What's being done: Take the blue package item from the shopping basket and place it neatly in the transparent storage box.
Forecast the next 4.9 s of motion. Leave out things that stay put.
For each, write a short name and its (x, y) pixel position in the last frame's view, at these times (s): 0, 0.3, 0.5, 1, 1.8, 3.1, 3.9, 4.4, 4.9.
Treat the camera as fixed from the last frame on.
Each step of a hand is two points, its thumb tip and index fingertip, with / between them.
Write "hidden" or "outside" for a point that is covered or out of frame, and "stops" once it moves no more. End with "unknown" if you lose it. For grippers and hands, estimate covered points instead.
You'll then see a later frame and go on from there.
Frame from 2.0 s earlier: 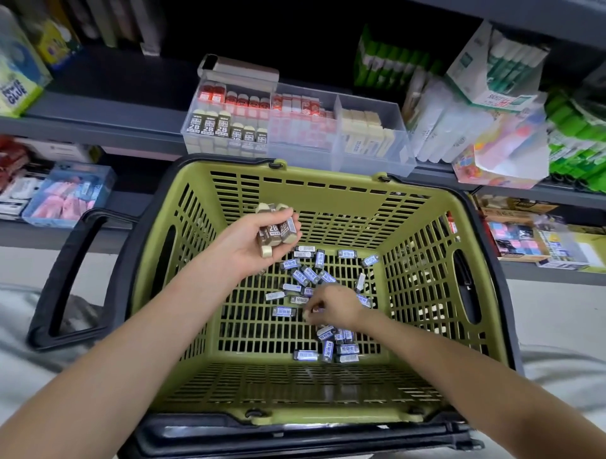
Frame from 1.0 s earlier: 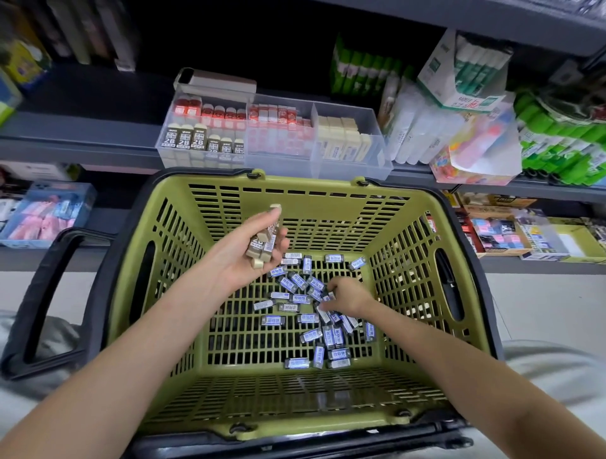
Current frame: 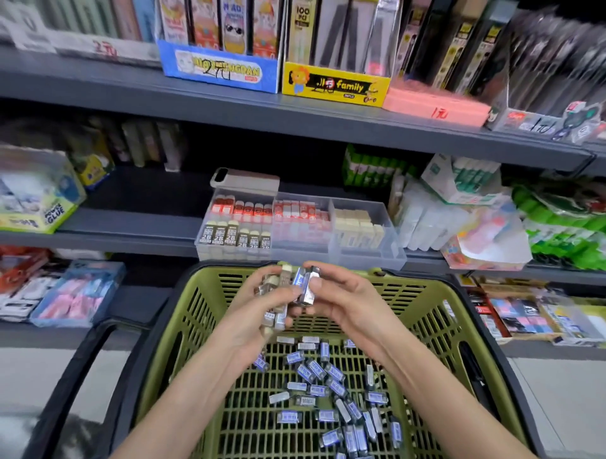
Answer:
bunch of brown 2B erasers: (276, 298) (236, 238) (216, 212) (209, 215) (227, 221) (233, 220) (170, 227) (182, 225) (188, 224)
blue-label eraser 1: (310, 287) (318, 226) (294, 235) hidden hidden hidden hidden hidden hidden
blue-label eraser 2: (299, 281) (260, 223) (236, 198) (227, 201) (250, 211) hidden hidden hidden hidden
brown 2B eraser 1: hidden hidden hidden hidden hidden hidden hidden (194, 218) (263, 224)
left hand: (303, 296)/(296, 272) (260, 236)/(248, 213) (241, 208)/(226, 192) (230, 212)/(221, 194) (253, 220)/(241, 201) (255, 203)/(247, 198) (160, 199)/(162, 207) (186, 197)/(182, 193) (186, 195)/(191, 192)
right hand: (309, 285)/(296, 268) (314, 225)/(316, 216) (289, 235)/(292, 232) (282, 256)/(277, 255) (264, 194)/(254, 199) (257, 191)/(249, 204) (236, 216)/(252, 228) (193, 218)/(201, 226) (261, 223)/(264, 218)

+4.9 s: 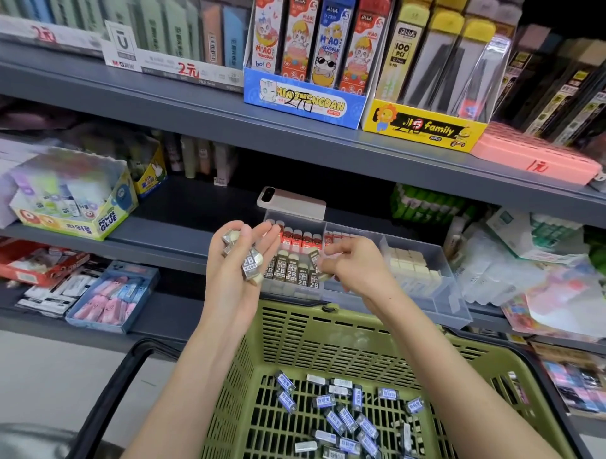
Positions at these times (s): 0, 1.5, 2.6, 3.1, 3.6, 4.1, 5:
bunch of brown 2B erasers: (245, 257) (258, 262) (260, 267) (260, 253) (238, 254) hidden hidden
brown 2B eraser 2: hidden hidden (321, 261) (315, 275) stops
brown 2B eraser 3: hidden hidden hidden hidden (283, 236) (257, 254) (257, 255)
brown 2B eraser 4: hidden hidden hidden hidden hidden (219, 256) (293, 244)
left hand: (249, 228)/(251, 223) (256, 230)/(264, 226) (249, 225)/(263, 239) (262, 241)/(263, 229) (245, 230)/(246, 222) (204, 235)/(208, 220) (253, 240)/(264, 230)
right hand: (315, 261)/(318, 255) (312, 270)/(304, 247) (315, 247)/(313, 248) (307, 265)/(313, 260) (287, 241)/(295, 255) (236, 256)/(266, 272) (297, 239)/(287, 230)

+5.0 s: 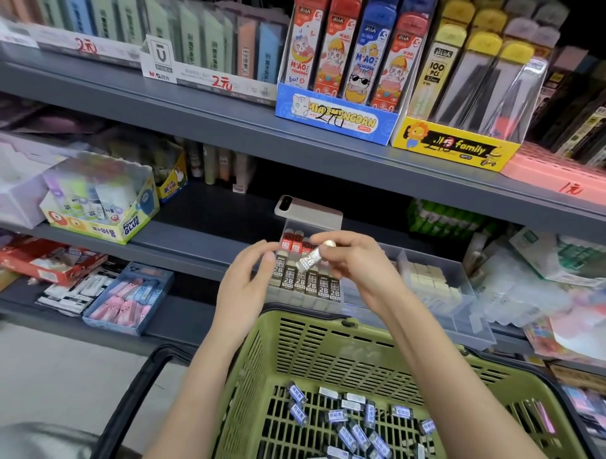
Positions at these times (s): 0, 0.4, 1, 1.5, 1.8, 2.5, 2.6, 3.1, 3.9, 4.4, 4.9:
brown 2B eraser 4: (314, 256) (291, 269) hidden hidden hidden hidden hidden hidden hidden hidden hidden
first bunch of blue-label erasers: hidden hidden hidden hidden hidden (361, 435) (356, 449) (351, 458) (374, 416) (330, 295) (316, 277)
blue-label eraser 3: hidden hidden hidden hidden hidden hidden hidden hidden (409, 406) (395, 294) (351, 294)
left hand: (276, 251)/(288, 242) (277, 270)/(287, 251) (294, 308)/(298, 295) outside/(347, 425) outside/(355, 438) (364, 403)/(383, 428) (367, 411)/(382, 436) (375, 425)/(374, 450) (405, 384)/(398, 387) (342, 259)/(342, 264) (318, 247)/(325, 254)
right hand: (319, 251)/(309, 243) (290, 260)/(294, 255) (351, 363)/(351, 357) outside/(358, 415) outside/(370, 424) (366, 455)/(366, 420) (386, 426)/(384, 419) outside (413, 407)/(401, 389) (403, 289)/(407, 280) (362, 280)/(365, 289)

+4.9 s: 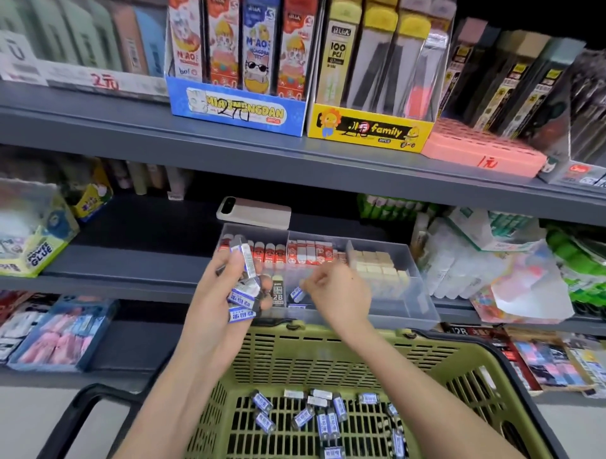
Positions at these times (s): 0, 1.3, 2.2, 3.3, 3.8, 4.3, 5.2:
first bunch of blue-label erasers: (243, 287) (242, 301) (261, 317) (262, 314) (272, 323) (291, 338) hidden
blue-label eraser 3: (298, 293) (307, 280) hidden (299, 291) stops
blue-label eraser 4: hidden hidden hidden hidden (274, 325) (318, 286) hidden
left hand: (242, 255)/(252, 260) (232, 255)/(257, 266) (243, 257)/(282, 264) (252, 266)/(282, 280) (266, 270)/(298, 282) (292, 281)/(314, 298) (286, 282)/(296, 282)
right hand: (309, 278)/(312, 286) (319, 274)/(314, 270) (253, 290)/(250, 284) (312, 300)/(329, 310) (272, 315)/(289, 306) (301, 293)/(305, 287) (332, 290)/(331, 302)

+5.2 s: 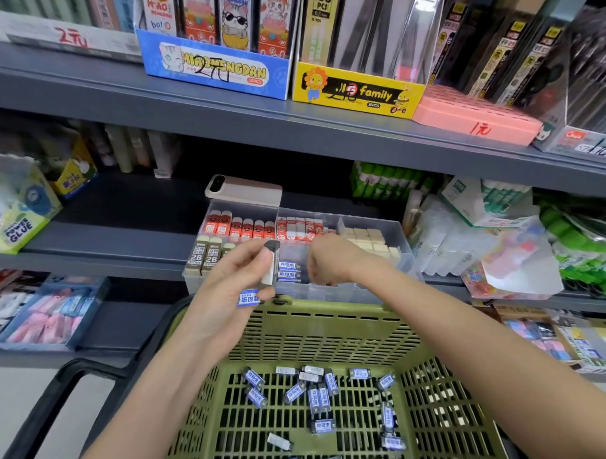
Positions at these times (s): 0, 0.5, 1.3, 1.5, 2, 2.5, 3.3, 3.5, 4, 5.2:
blue-label eraser 5: (270, 263) (278, 254) (313, 257) (314, 263) (314, 274) stops
blue-label eraser 6: (249, 298) (251, 298) (253, 265) (248, 267) (265, 247) (268, 250) (289, 260) (309, 250) (352, 240) (313, 268)
left hand: (271, 253)/(281, 252) (272, 257)/(276, 247) (243, 241)/(259, 238) (244, 239)/(262, 242) (267, 258)/(269, 235) (275, 263)/(273, 240) (297, 266)/(282, 245) (313, 252)/(303, 247) (318, 299)/(304, 280) (306, 313)/(303, 282)
right hand: (322, 266)/(321, 278) (288, 257)/(286, 259) (315, 255)/(314, 241) (314, 261)/(315, 249) (322, 259)/(314, 263) (326, 263)/(297, 254) (305, 259)/(296, 249) (315, 269)/(317, 246) (349, 248)/(355, 239) (319, 254)/(331, 259)

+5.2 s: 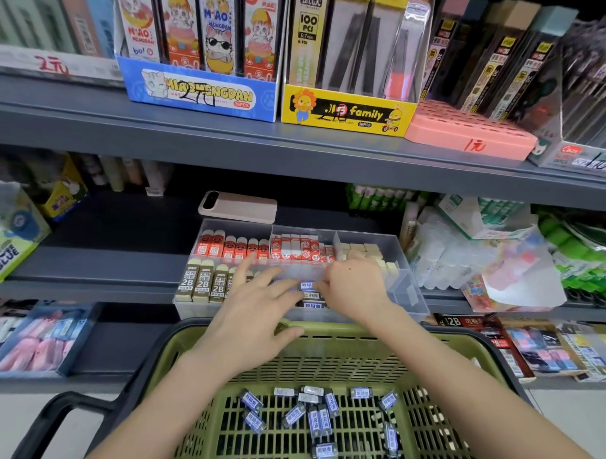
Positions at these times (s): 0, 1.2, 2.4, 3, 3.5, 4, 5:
second bunch of blue-label erasers: hidden hidden (264, 408) (252, 318) (243, 291) (239, 295) (246, 298)
blue-label eraser 7: hidden (326, 456) (327, 450) (350, 288) (344, 284) (340, 281) hidden
left hand: (303, 336)/(299, 303) (267, 428)/(270, 403) (284, 383)/(290, 387) (274, 291)/(278, 286) (261, 267)/(266, 262) (255, 268)/(261, 265) (260, 269)/(268, 267)
right hand: (315, 273)/(328, 276) (317, 428)/(324, 395) (326, 457)/(330, 458) (344, 285)/(352, 289) (329, 282)/(335, 285) (330, 266)/(323, 268) (270, 270)/(267, 273)

